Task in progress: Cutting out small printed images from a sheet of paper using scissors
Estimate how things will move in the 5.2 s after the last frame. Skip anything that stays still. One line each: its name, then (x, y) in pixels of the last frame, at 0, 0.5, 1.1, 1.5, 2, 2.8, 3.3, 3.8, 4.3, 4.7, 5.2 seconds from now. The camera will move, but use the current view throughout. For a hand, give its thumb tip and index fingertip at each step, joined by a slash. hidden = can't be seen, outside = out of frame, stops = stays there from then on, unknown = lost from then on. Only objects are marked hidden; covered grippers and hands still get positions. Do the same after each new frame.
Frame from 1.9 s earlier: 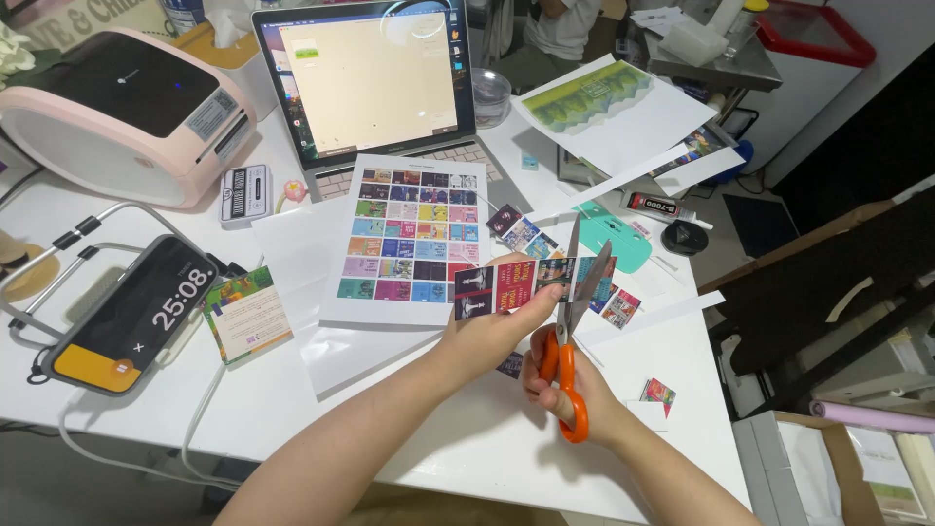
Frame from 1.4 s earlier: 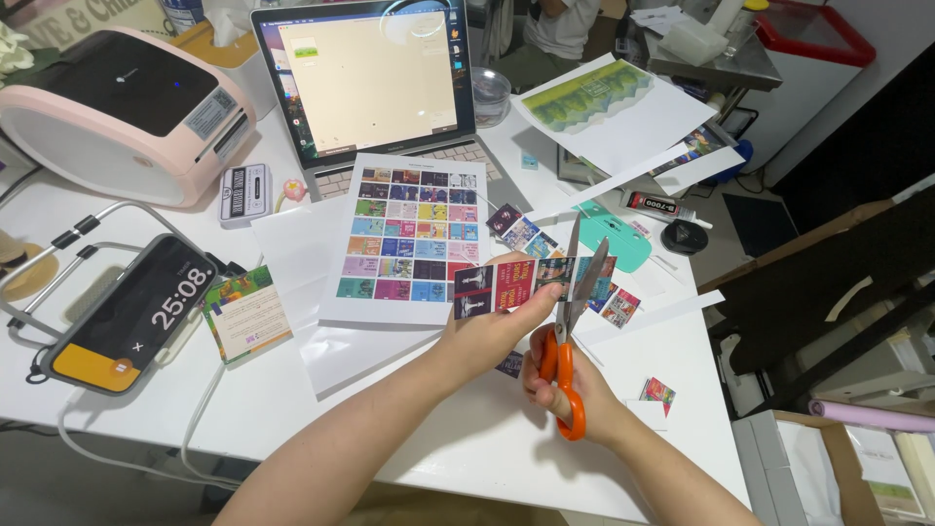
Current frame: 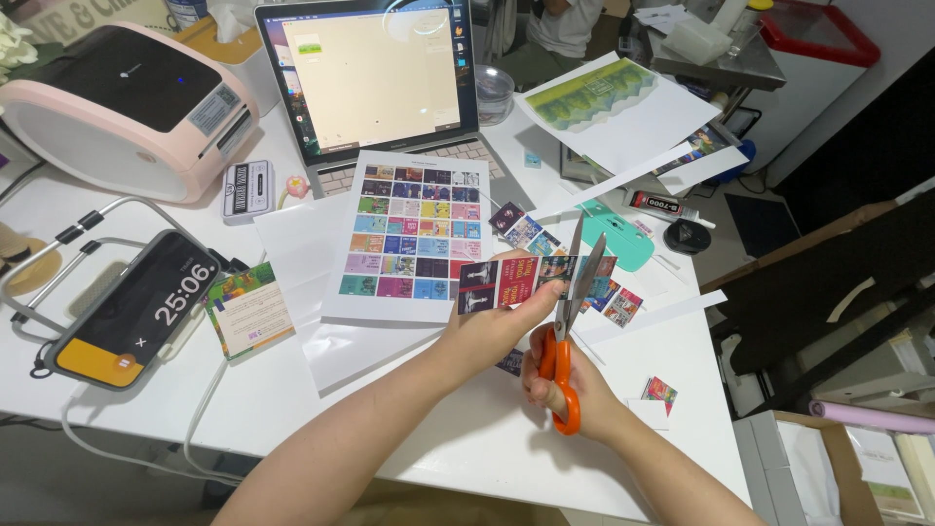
left hand: (557, 283)/(531, 287) (558, 283)/(526, 295) (558, 285)/(527, 295) (559, 282)/(523, 300) (558, 283)/(522, 300) (559, 285)/(532, 292) (550, 279)/(536, 263) (547, 277)/(534, 261) (551, 279)/(551, 302) (553, 281)/(539, 302) (555, 279)/(536, 296)

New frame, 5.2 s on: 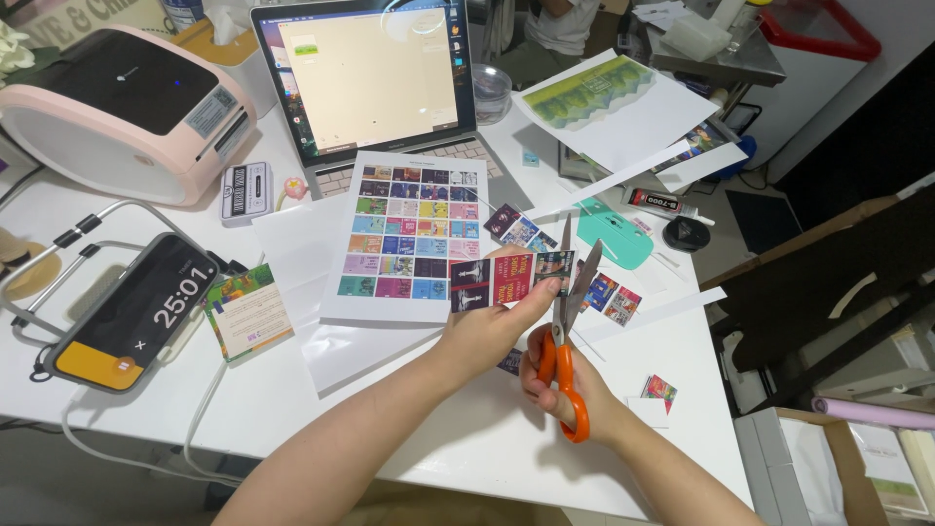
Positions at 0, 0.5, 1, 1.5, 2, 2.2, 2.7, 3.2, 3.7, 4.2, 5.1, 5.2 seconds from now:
orange-handled scissors: (561, 333) (560, 334) (560, 333) (559, 333) (558, 333) (558, 333) (557, 333) (556, 332) (556, 331) (557, 329) (670, 306) (687, 303)
strip of small printed images: (511, 279) (511, 278) (512, 279) (512, 279) (514, 280) (514, 280) (514, 281) (514, 279) (513, 279) (515, 278) (554, 291) (567, 284)
left hand: (551, 278)/(532, 296) (551, 281)/(537, 296) (552, 279)/(533, 299) (549, 284)/(535, 283) (550, 283)/(540, 283) (551, 284)/(538, 278) (552, 282)/(536, 287) (553, 283)/(537, 290) (552, 284)/(537, 289) (552, 284)/(536, 279) (580, 308)/(561, 301) (568, 294)/(560, 296)
right hand: (543, 401)/(538, 367) (544, 399)/(539, 366) (534, 394)/(540, 367) (529, 390)/(539, 366) (529, 389)/(537, 366) (528, 387)/(537, 366) (527, 385)/(538, 366) (523, 382)/(537, 365) (521, 381)/(538, 363) (519, 375)/(537, 359) (596, 310)/(624, 302) (608, 303)/(637, 299)

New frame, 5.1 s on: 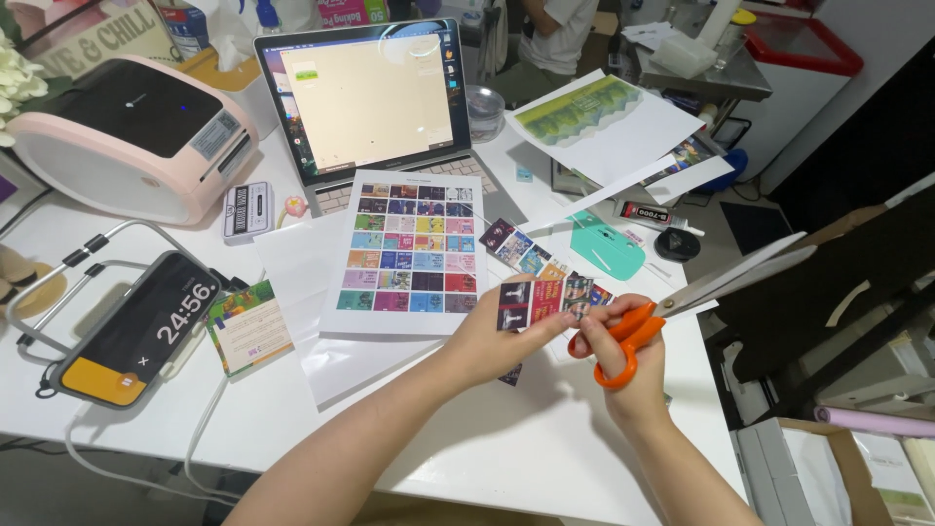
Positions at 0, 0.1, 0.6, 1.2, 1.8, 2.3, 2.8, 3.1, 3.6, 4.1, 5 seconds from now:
orange-handled scissors: (657, 311) (674, 309) (564, 325) (560, 333) stops
strip of small printed images: (545, 300) (557, 292) (522, 256) (544, 279) stops
left hand: (569, 315)/(552, 309) (557, 301)/(550, 304) (519, 265)/(522, 260) (541, 287)/(547, 283) (541, 292)/(548, 287) (542, 291)/(545, 293) (540, 290)/(544, 294) (540, 289)/(546, 294) (541, 288)/(541, 299) (541, 288)/(536, 300) (539, 288)/(528, 303)
right hand: (587, 317)/(614, 309) (598, 310)/(626, 306) (538, 390)/(528, 347) (541, 397)/(527, 359) (541, 401)/(529, 365) (538, 401)/(529, 365) (540, 398)/(534, 365) (539, 396)/(536, 365) (534, 394)/(536, 366) (530, 392)/(536, 366) (525, 389)/(535, 366)

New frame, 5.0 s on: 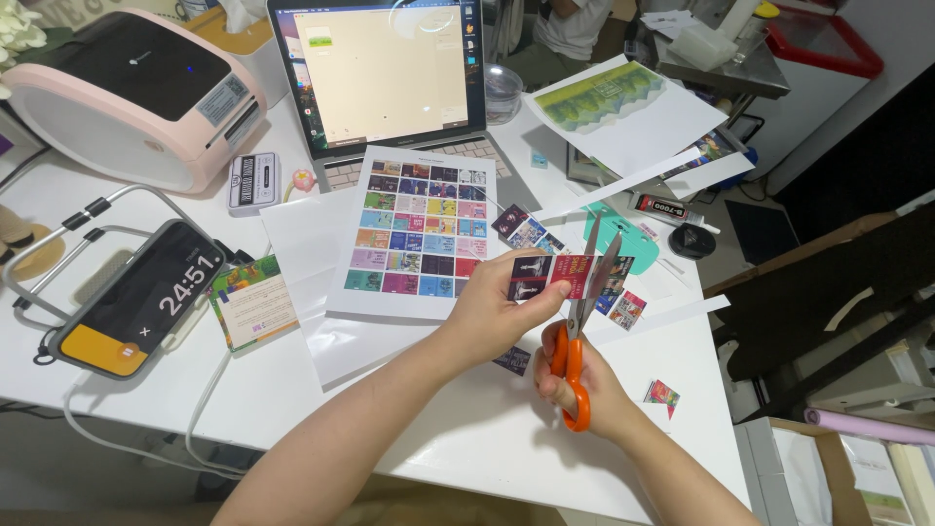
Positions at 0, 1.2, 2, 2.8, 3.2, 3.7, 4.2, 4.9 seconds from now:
strip of small printed images: (570, 275) (570, 274) (554, 274) stops
left hand: (567, 281)/(554, 296) (565, 281)/(554, 298) (567, 282)/(568, 290) (563, 276)/(571, 276) stops

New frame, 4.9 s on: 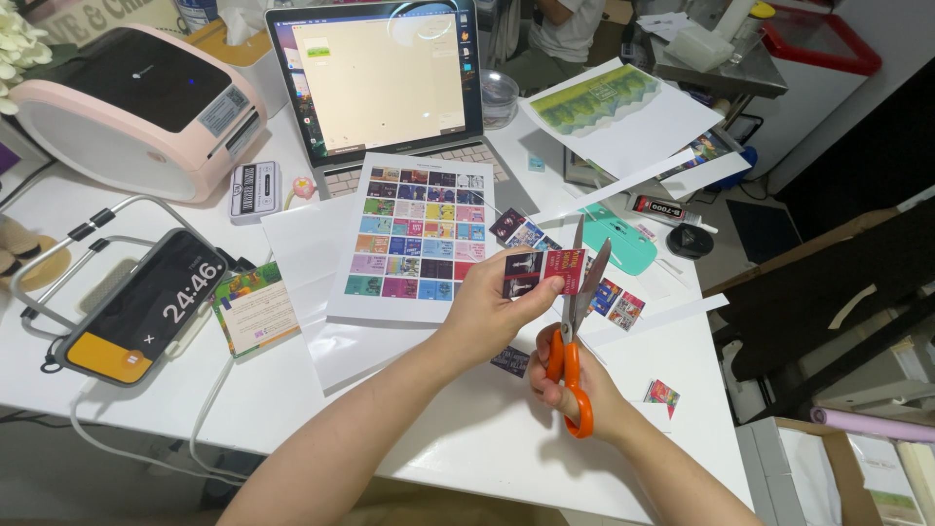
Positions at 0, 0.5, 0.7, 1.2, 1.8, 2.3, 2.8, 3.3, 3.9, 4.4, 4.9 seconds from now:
orange-handled scissors: (568, 333) (567, 333) (566, 333) (567, 332) (566, 332) (566, 331) (565, 331) (565, 331) (657, 309) (681, 310) (570, 331)
strip of small printed images: (544, 272) (544, 272) (544, 272) (545, 272) (544, 273) (544, 273) (545, 273) (545, 272) (568, 293) (586, 287) (565, 256)
left hand: (559, 279)/(564, 281) (558, 279)/(561, 284) (558, 279)/(558, 285) (557, 279)/(559, 286) (560, 278)/(561, 284) (559, 279)/(558, 289) (559, 279)/(557, 290) (561, 278)/(557, 291) (579, 300)/(579, 308) (570, 296)/(578, 298) (548, 264)/(559, 275)
right hand: (547, 392)/(546, 361) (543, 389)/(545, 362) (540, 387)/(546, 362) (535, 384)/(547, 363) (536, 381)/(546, 362) (533, 380)/(546, 360) (528, 375)/(548, 361) (527, 374)/(547, 359) (589, 317)/(607, 311) (608, 310)/(632, 307) (545, 393)/(538, 353)

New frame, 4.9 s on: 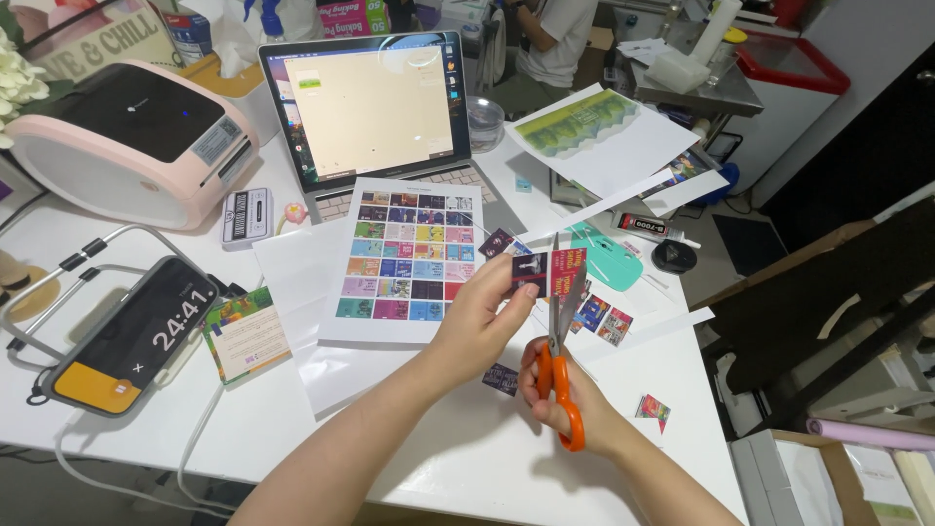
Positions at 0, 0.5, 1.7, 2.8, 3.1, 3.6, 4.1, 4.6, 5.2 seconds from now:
strip of small printed images: (548, 275) (562, 289) stops
left hand: (531, 283)/(543, 293) (545, 299)/(544, 315) (545, 304)/(545, 317) (543, 303)/(528, 322) stops

